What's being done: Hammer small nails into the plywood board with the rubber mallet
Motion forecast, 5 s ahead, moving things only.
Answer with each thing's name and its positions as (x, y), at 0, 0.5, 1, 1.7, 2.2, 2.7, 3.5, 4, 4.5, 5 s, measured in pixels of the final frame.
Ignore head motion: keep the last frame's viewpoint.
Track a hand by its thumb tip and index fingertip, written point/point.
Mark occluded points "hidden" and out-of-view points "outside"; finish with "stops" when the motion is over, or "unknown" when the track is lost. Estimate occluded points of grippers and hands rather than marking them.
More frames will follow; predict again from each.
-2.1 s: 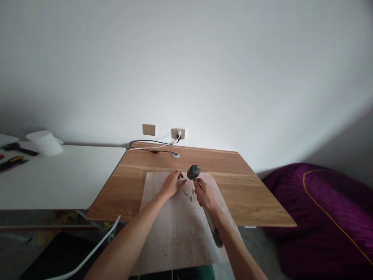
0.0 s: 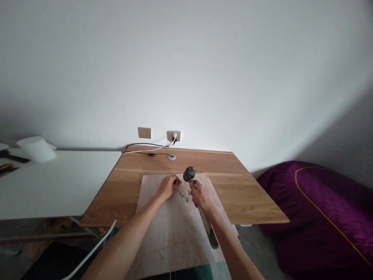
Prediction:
rubber mallet: (189, 173) (190, 174) (203, 186) (204, 186) (204, 186) (196, 182) (184, 176) (177, 175) (182, 174) (181, 173)
left hand: (179, 182)/(180, 184) (184, 187)/(180, 171) (190, 193)/(191, 194) (173, 179)/(175, 179) (172, 181)/(174, 183) (174, 184)/(175, 184) (174, 183)/(174, 184) (174, 186)/(174, 177) (173, 183)/(175, 183) (174, 183)/(173, 181)
right hand: (191, 182)/(189, 188) (191, 182)/(189, 188) (205, 195)/(202, 200) stops

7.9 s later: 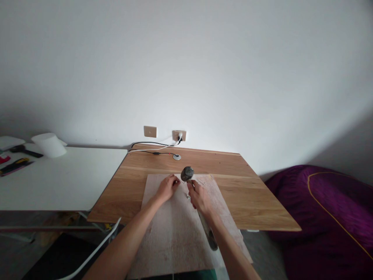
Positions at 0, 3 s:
rubber mallet: (187, 173) (205, 187)
right hand: (189, 183)/(186, 188) (207, 196)/(204, 202)

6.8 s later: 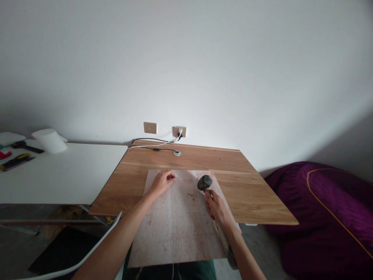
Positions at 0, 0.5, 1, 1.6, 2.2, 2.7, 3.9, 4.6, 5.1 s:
rubber mallet: hidden (197, 177) (178, 170) (176, 172) (180, 168) (182, 169) (182, 169) (202, 183) (202, 183)
left hand: (174, 179)/(174, 179) (172, 180)/(175, 178) (174, 181)/(174, 175) (174, 181)/(175, 174) (174, 181)/(176, 174) (174, 178)/(174, 179) (175, 181)/(174, 169) (186, 195)/(189, 196) (169, 178)/(170, 180)

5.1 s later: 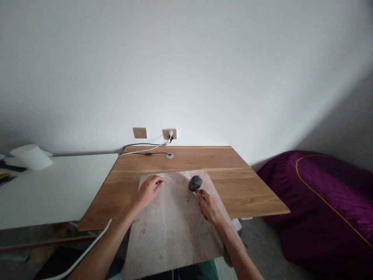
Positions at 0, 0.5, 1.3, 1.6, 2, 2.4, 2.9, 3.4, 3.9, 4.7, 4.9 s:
rubber mallet: (195, 184) (195, 184) (195, 183) (195, 183) (196, 184) (196, 184) (195, 185) (165, 176) (170, 174) (167, 173) (164, 176)

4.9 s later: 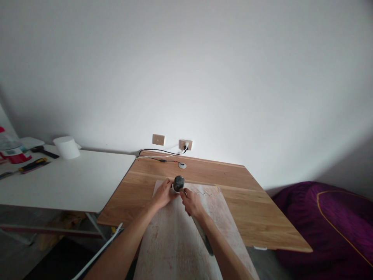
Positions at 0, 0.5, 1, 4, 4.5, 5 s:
left hand: (176, 194)/(176, 186) (175, 192)/(176, 188) (175, 190)/(175, 191) (169, 189)/(170, 190) (170, 190)/(171, 193) (171, 193)/(172, 193)

